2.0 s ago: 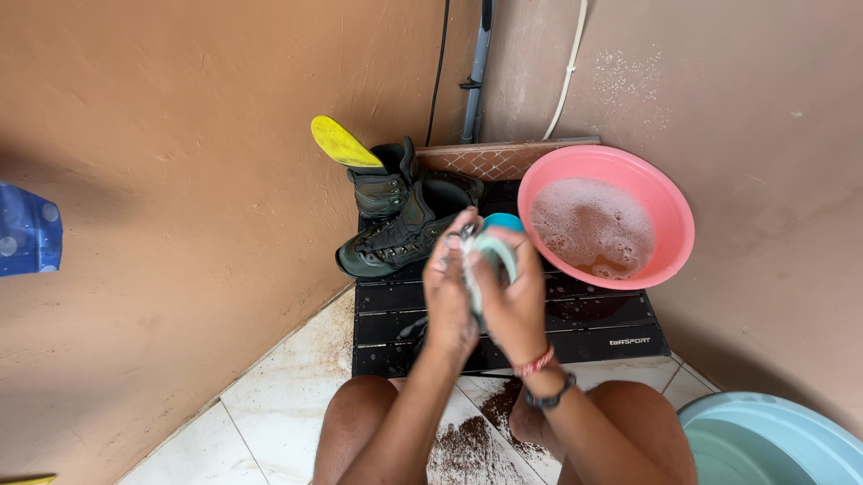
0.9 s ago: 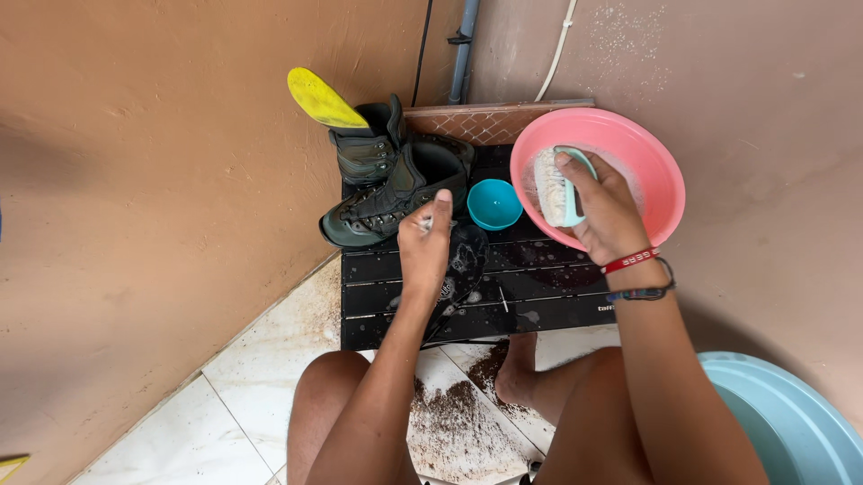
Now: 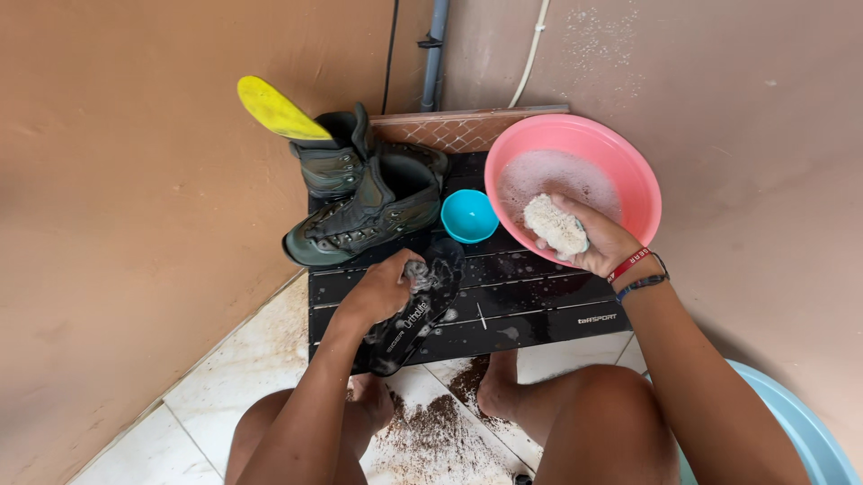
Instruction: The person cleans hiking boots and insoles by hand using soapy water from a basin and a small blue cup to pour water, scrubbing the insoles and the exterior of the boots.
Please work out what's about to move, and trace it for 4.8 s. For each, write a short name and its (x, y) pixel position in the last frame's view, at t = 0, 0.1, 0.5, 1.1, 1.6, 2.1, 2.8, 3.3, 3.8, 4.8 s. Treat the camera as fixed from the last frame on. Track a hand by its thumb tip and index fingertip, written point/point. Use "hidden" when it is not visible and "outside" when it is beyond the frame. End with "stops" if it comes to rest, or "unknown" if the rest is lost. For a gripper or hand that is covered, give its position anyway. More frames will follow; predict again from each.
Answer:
mint green scrub brush: (556, 225) (564, 231) (544, 232) (461, 253) (439, 247) (431, 294) (390, 310) hidden hidden (441, 290)
small blue cup: (469, 216) (469, 216) (469, 216) (469, 216) (462, 215) (478, 238) (743, 433) (686, 463) (652, 444) (482, 248)
bunched dark shoelace: (419, 275) (419, 262) (438, 259) hidden hidden hidden hidden hidden hidden hidden
left hand: (403, 284)/(421, 261) (408, 272)/(423, 252) (463, 251)/(459, 262) (484, 238)/(477, 229) (465, 233)/(446, 232) (441, 308)/(406, 283) (392, 333)/(358, 288) unknown
right hand: (551, 193)/(534, 207) (559, 216)/(545, 210) (540, 235)/(537, 194) (496, 234)/(465, 216) (471, 214)/(461, 194) (479, 206)/(484, 209) (790, 456)/(761, 413) (675, 474)/(697, 447) (668, 469)/(661, 450) (516, 260)/(500, 246)

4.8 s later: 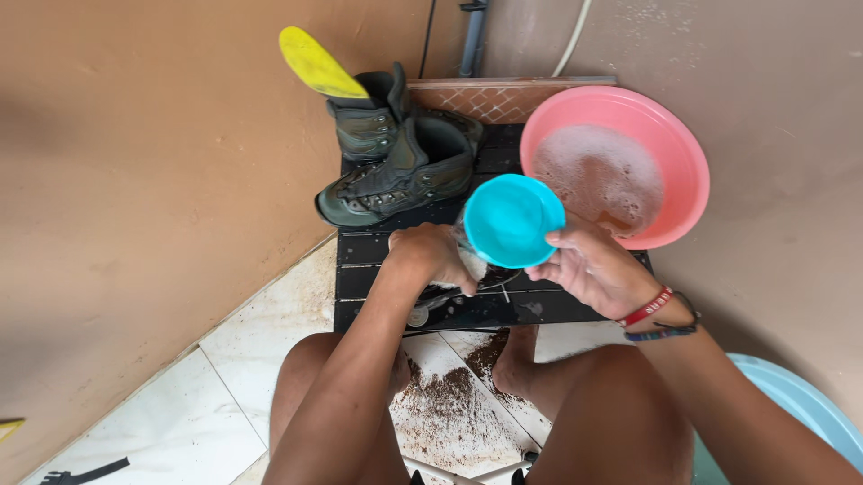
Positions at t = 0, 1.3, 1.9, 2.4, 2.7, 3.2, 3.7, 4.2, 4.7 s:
mint green scrub brush: (469, 260) (444, 217) (469, 248) (507, 255) (530, 260) (510, 267) stops
small blue cup: (514, 221) (497, 196) (518, 221) (557, 222) (566, 219) (550, 222) (494, 236) (470, 224) (447, 204)
black insole with yellow underside tip: (452, 280) (436, 261) (447, 260) (457, 259) (457, 259) (463, 254) (445, 267) (436, 265) (431, 253)
left hand: (472, 290)/(458, 240) (475, 233)/(445, 211) (474, 266)/(460, 221) (527, 265)/(526, 235) (520, 252)/(526, 228) (454, 241)/(440, 233) (436, 281)/(408, 252) (417, 264)/(418, 244) (434, 223)/(421, 241)
right hand: (547, 235)/(532, 221) (519, 211)/(512, 190) (538, 234)/(533, 213) (584, 235)/(569, 233) (595, 233)/(579, 232) (578, 236)/(564, 232) (521, 247)/(512, 238) (495, 236)/(487, 207) (473, 223)/(474, 178)

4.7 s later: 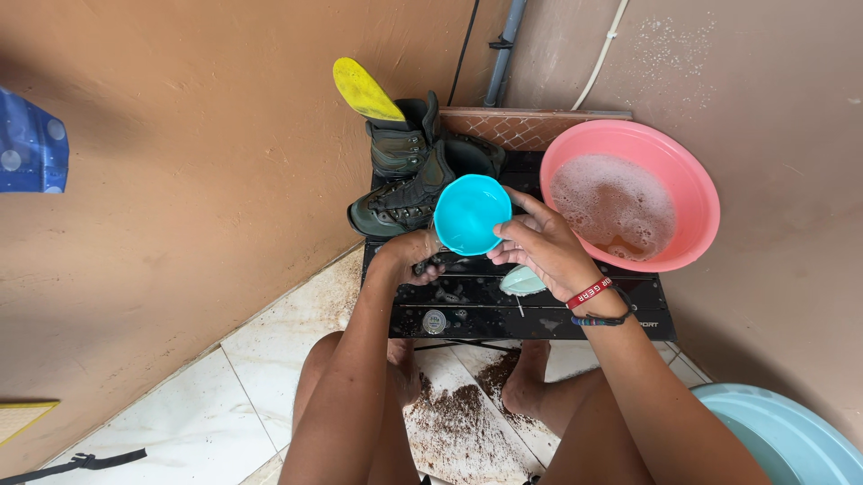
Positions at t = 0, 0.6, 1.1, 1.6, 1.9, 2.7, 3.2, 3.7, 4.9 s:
small blue cup: (472, 214) (486, 205) (488, 192) (496, 192) (502, 194) (519, 176) (503, 172) (619, 227) (669, 471)
black insole with yellow underside tip: (452, 263) (468, 257) (471, 250) (471, 244) (474, 241) (491, 245) (482, 252) (480, 236) (435, 255)
bunched dark shoelace: (422, 268) hidden hidden hidden hidden hidden hidden (474, 209) hidden
left hand: (456, 235)/(441, 252) (459, 247)/(444, 230) (453, 236)/(441, 224) (427, 206)/(445, 188) (427, 207)/(444, 182) (469, 231)/(486, 234) (466, 239)/(505, 232) (440, 207)/(489, 186) (425, 257)/(413, 256)
right hand: (496, 232)/(497, 193) (510, 226)/(514, 183) (509, 214)/(515, 170) (513, 213)/(525, 168) (516, 213)/(534, 167) (539, 206)/(559, 145) (515, 215)/(539, 130) (643, 251)/(671, 189) outside/(676, 476)

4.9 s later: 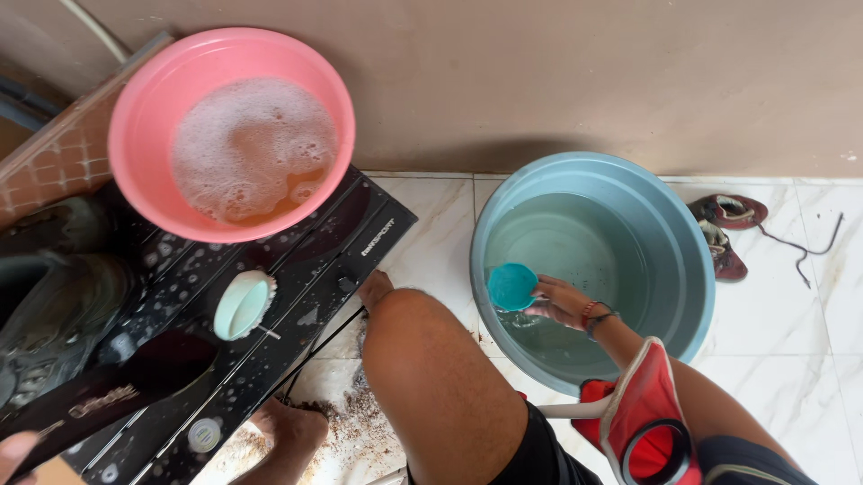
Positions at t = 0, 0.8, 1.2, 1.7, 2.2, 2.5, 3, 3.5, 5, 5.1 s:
small blue cup: (512, 287) (206, 250) outside outside outside outside outside outside outside outside
black insole with yellow underside tip: (115, 395) outside outside (9, 458) (54, 396) (60, 399) (21, 423) (36, 419) outside outside
left hand: (112, 402)/(109, 405) outside outside outside outside outside outside outside outside outside
right hand: (526, 297)/(520, 284) (219, 236)/(214, 226) outside outside outside/(32, 275) outside/(13, 295) (17, 303)/(41, 285) outside/(9, 297) outside outside

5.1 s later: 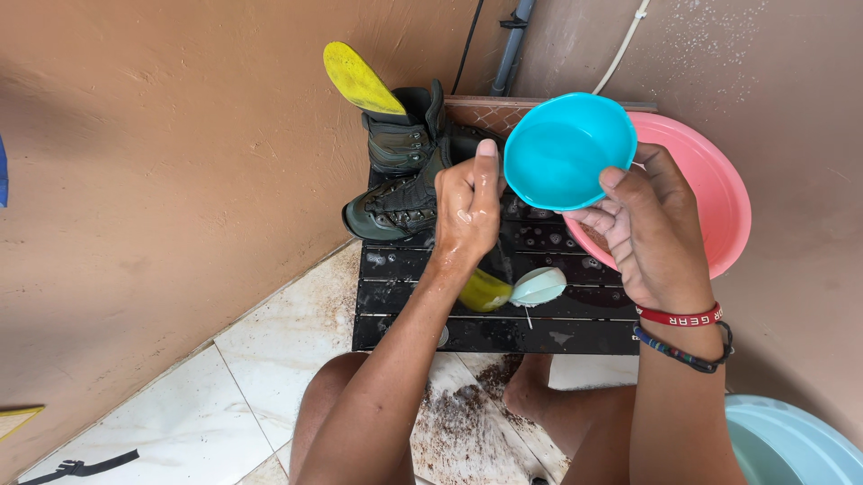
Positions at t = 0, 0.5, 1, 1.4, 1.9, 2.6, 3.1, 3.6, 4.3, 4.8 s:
small blue cup: (570, 152) (577, 150) (574, 159) (552, 189) (550, 202) (546, 211) (554, 205) (542, 168) (532, 183) (633, 169)
black insole with yellow underside tip: (491, 264) (505, 262) (502, 251) (481, 238) (472, 232) (469, 230) (475, 235) (483, 258) (475, 240) (472, 216)
bunched dark shoelace: hidden hidden hidden (454, 166) (435, 164) (402, 165) (410, 171) hidden hidden hidden
left hand: (490, 148)/(476, 199) (497, 162)/(494, 198) (478, 146)/(500, 179) (425, 135)/(464, 170) (402, 132)/(450, 168) (407, 122)/(436, 169) (405, 129)/(419, 174) (454, 140)/(471, 176) (409, 127)/(428, 163) (437, 132)/(446, 183)
right hand: (611, 172)/(611, 151) (617, 171)/(619, 148) (614, 181)/(615, 161) (588, 205)/(587, 179) (582, 214)/(577, 187) (573, 222)/(573, 192) (592, 213)/(572, 192) (570, 200)/(593, 152) (542, 218)/(587, 157) (674, 182)/(667, 161)

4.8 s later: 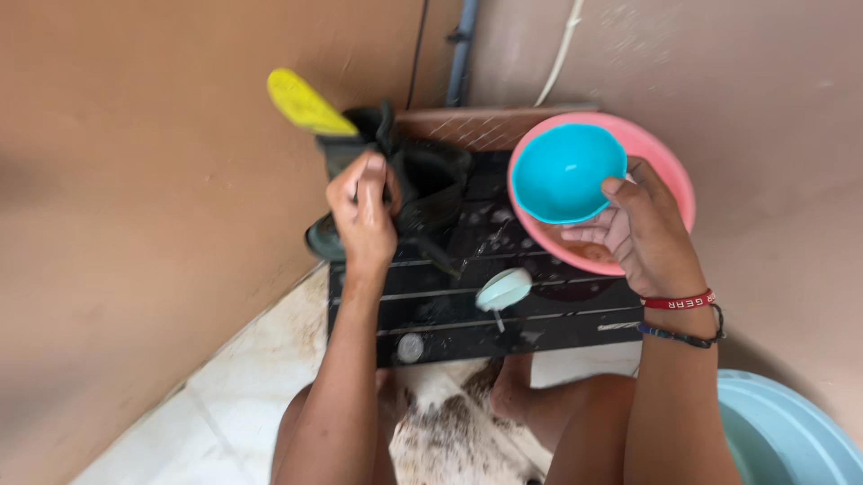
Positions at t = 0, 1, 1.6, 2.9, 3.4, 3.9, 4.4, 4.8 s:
small blue cup: (568, 172) (771, 359) (687, 484) (642, 330) (590, 322) (535, 317) (486, 288) (435, 262)
black insole with yellow underside tip: (421, 232) (483, 285) (460, 307) (432, 309) (431, 302) (423, 279) (421, 295) (437, 311)
left hand: (377, 155)/(392, 203) (469, 269)/(447, 300) (441, 339)/(428, 366) (459, 392)/(423, 369) (427, 367)/(415, 351) (427, 316)/(416, 306) (451, 367)/(429, 347) (450, 369)/(448, 367)
right hand: (602, 181)/(598, 162) (795, 374)/(799, 350) outside/(701, 478) (672, 343)/(661, 327) (617, 332)/(609, 310) (556, 322)/(551, 302) (511, 289)/(514, 288) (441, 264)/(465, 246)

